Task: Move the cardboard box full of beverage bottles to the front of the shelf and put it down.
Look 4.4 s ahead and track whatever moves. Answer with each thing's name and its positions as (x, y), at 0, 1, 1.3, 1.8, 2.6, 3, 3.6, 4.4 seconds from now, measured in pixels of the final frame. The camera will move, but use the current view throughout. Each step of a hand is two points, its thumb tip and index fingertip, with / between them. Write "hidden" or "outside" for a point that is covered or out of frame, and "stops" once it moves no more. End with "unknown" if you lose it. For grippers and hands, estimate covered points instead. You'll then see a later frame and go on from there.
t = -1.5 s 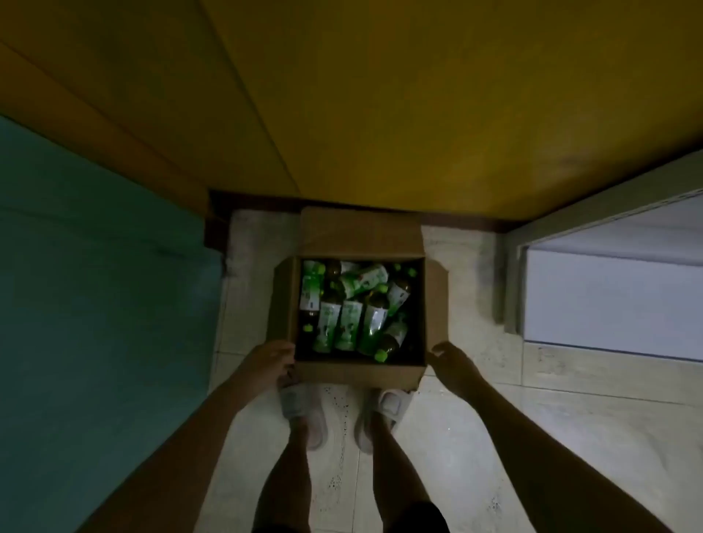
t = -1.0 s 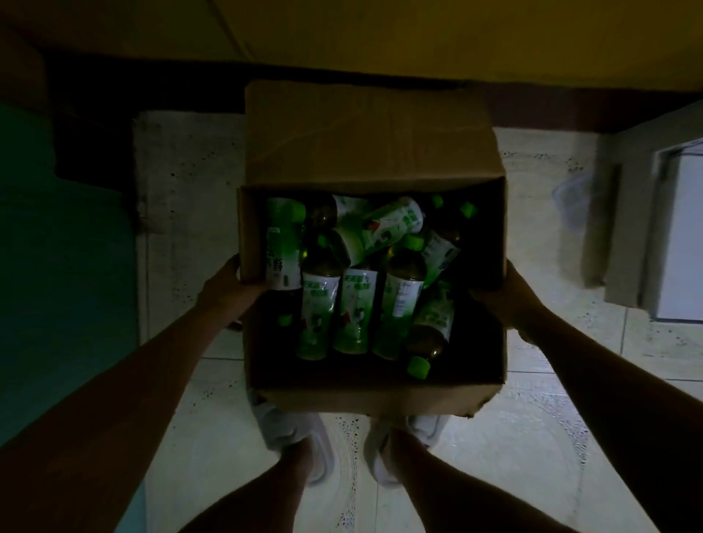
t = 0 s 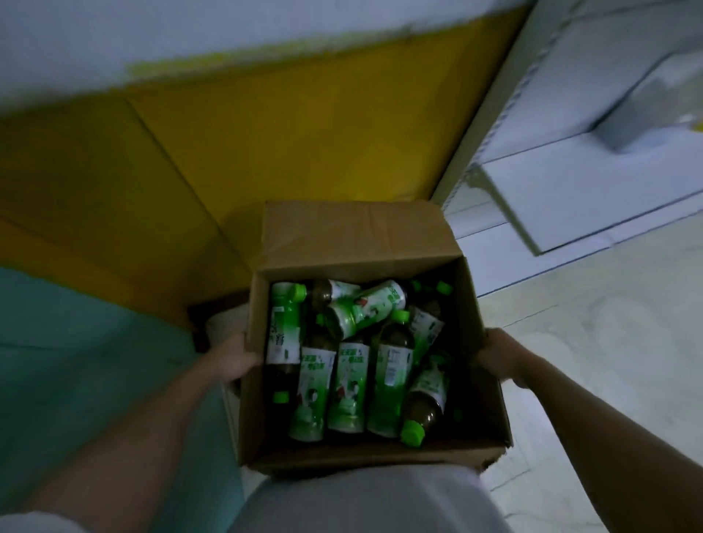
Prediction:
open cardboard box: (368, 354) (668, 440) outside outside outside outside outside outside
left hand: (271, 359)/(270, 351) (573, 364)/(567, 358) outside outside outside outside outside outside
right hand: (466, 360)/(465, 356) outside outside outside outside outside outside outside

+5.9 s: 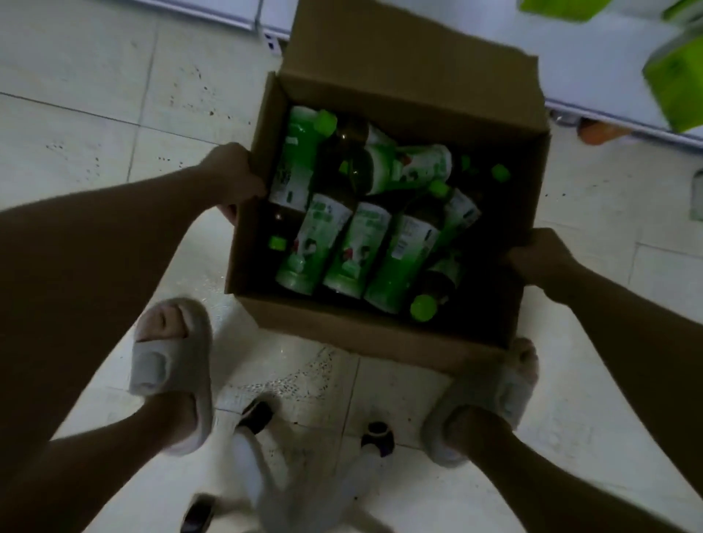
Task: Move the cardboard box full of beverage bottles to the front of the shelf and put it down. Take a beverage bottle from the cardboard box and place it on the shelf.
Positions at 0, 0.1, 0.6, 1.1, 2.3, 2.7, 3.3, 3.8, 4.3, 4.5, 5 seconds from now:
green tea bottle: (401, 168) (401, 168) (401, 168) (401, 168) (407, 162) (413, 150) (395, 84) hidden hidden hidden hidden
green tea bottle: (437, 284) (437, 284) (437, 284) (437, 284) (458, 259) (462, 232) (511, 192) hidden hidden hidden hidden
left hand: (260, 191)/(256, 186) (265, 192)/(256, 190) (235, 331)/(243, 306) (240, 477)/(238, 407) (410, 187)/(411, 133) (407, 174)/(408, 128) (389, 142)/(370, 98) unknown
right hand: (502, 255)/(505, 251) (493, 262)/(499, 258) (423, 337)/(436, 344) (461, 504)/(458, 449) (453, 257)/(468, 208) (450, 238)/(471, 187) (504, 182)/(565, 136) unknown

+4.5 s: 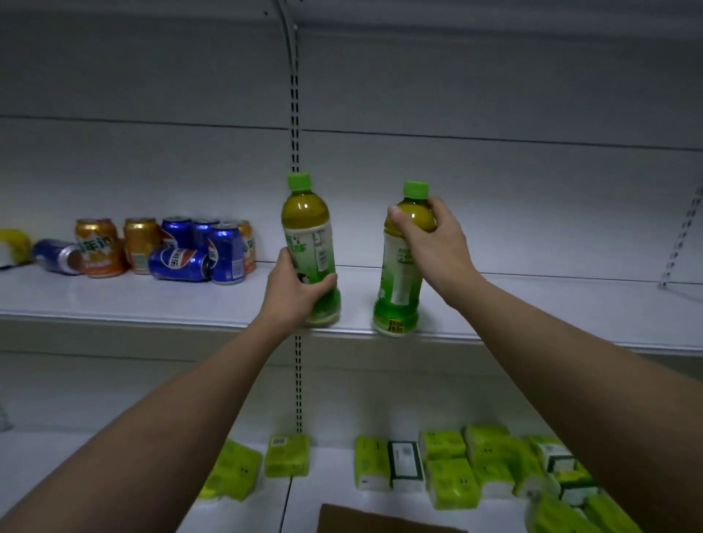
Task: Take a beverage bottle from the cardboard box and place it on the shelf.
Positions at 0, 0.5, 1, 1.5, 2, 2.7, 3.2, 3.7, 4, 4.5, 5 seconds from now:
green tea bottle: (311, 251) (318, 255) (319, 253) (318, 240) (320, 230) stops
green tea bottle: (404, 260) (388, 254) (389, 254) (365, 241) (349, 229) stops
left hand: (335, 278)/(309, 252) (338, 282)/(318, 260) (337, 298)/(307, 258) (334, 278)/(312, 253) (331, 262)/(315, 243) (329, 261)/(312, 243) (315, 283)/(303, 273) (341, 448)/(338, 435) outside outside outside
right hand: (391, 201)/(402, 197) (383, 206)/(399, 193) (378, 293)/(396, 259) (357, 276)/(373, 257) (344, 259)/(357, 245) (339, 261)/(352, 246) (364, 271)/(366, 275) (372, 439)/(371, 447) outside outside outside

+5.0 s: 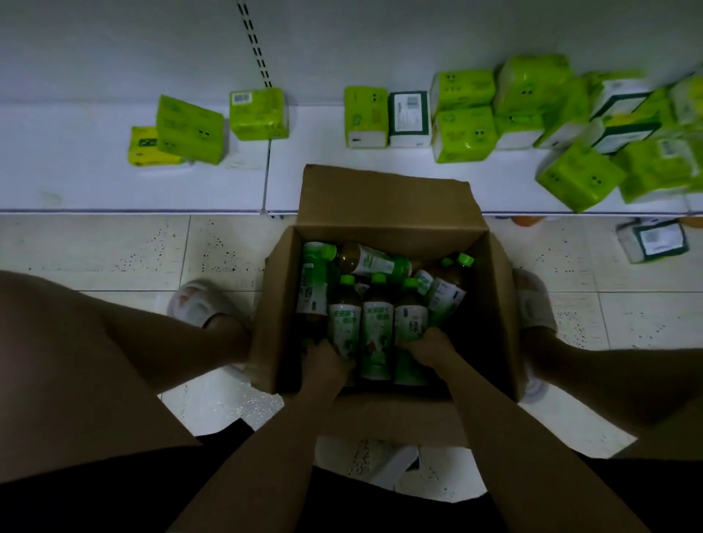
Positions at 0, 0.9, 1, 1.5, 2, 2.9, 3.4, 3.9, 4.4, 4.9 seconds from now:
green tea bottle: (344, 327) (357, 310) (352, 293) (266, 122) hidden hidden hidden hidden hidden hidden
green tea bottle: (410, 332) (434, 308) (433, 297) (521, 110) hidden hidden hidden hidden hidden hidden
left hand: (363, 359)/(332, 345) (373, 343)/(358, 323) (371, 326)/(344, 298) (314, 215)/(270, 116) unknown
right hand: (390, 338)/(413, 339) (412, 314)/(431, 299) (410, 302)/(430, 284) (441, 161)/(484, 80) unknown

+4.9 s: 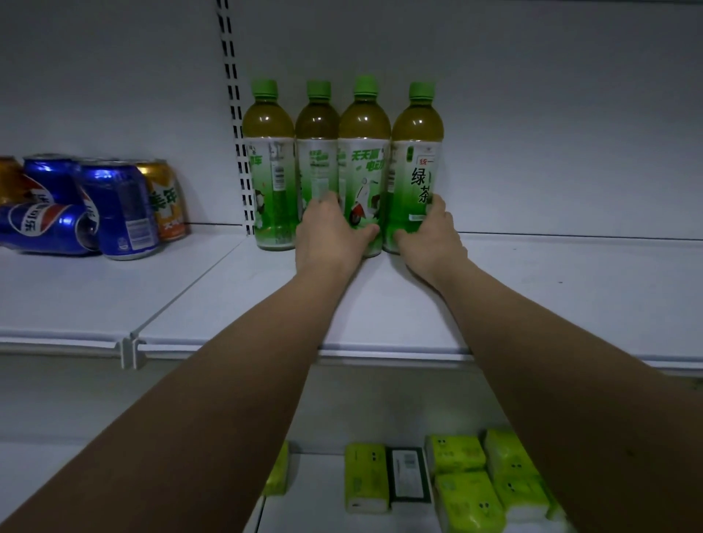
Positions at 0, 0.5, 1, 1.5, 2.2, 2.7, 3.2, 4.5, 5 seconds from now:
green tea bottle: (414, 169) (415, 168) (460, 104) stops
left hand: (380, 224)/(345, 206) (373, 227)/(346, 205) (294, 424)/(311, 420) outside outside outside outside outside outside/(407, 401)
right hand: (390, 228)/(422, 199) (411, 233)/(431, 207) (417, 424)/(400, 400) outside outside outside outside outside outside/(670, 480)

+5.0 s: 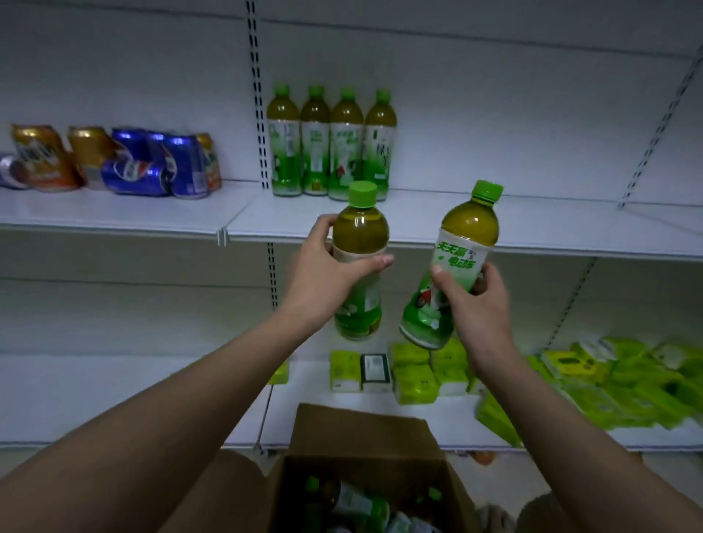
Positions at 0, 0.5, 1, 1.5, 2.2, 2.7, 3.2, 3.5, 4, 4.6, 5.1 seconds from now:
green tea bottle: (359, 262) (369, 140) (375, 143) (375, 150) (373, 146) (398, 143) (408, 142) stops
green tea bottle: (453, 266) (462, 146) (433, 155) (431, 157) (431, 151) (432, 149) (438, 147) stops
left hand: (393, 261)/(357, 224) (407, 129)/(360, 96) (399, 148)/(364, 110) (406, 133)/(369, 115) (378, 205)/(352, 174) (399, 192)/(378, 177) (408, 187)/(390, 169) (394, 183)/(388, 171) (399, 182)/(390, 172) (397, 180)/(395, 176) (382, 205)/(381, 204)
right hand: (436, 268)/(452, 259) (442, 153)/(463, 143) (420, 163)/(438, 148) (418, 166)/(437, 152) (418, 198)/(442, 179) (420, 190)/(433, 182) (423, 181)/(443, 175) (430, 185)/(442, 173) (422, 184)/(445, 177) (426, 179)/(434, 181) (422, 195)/(427, 204)

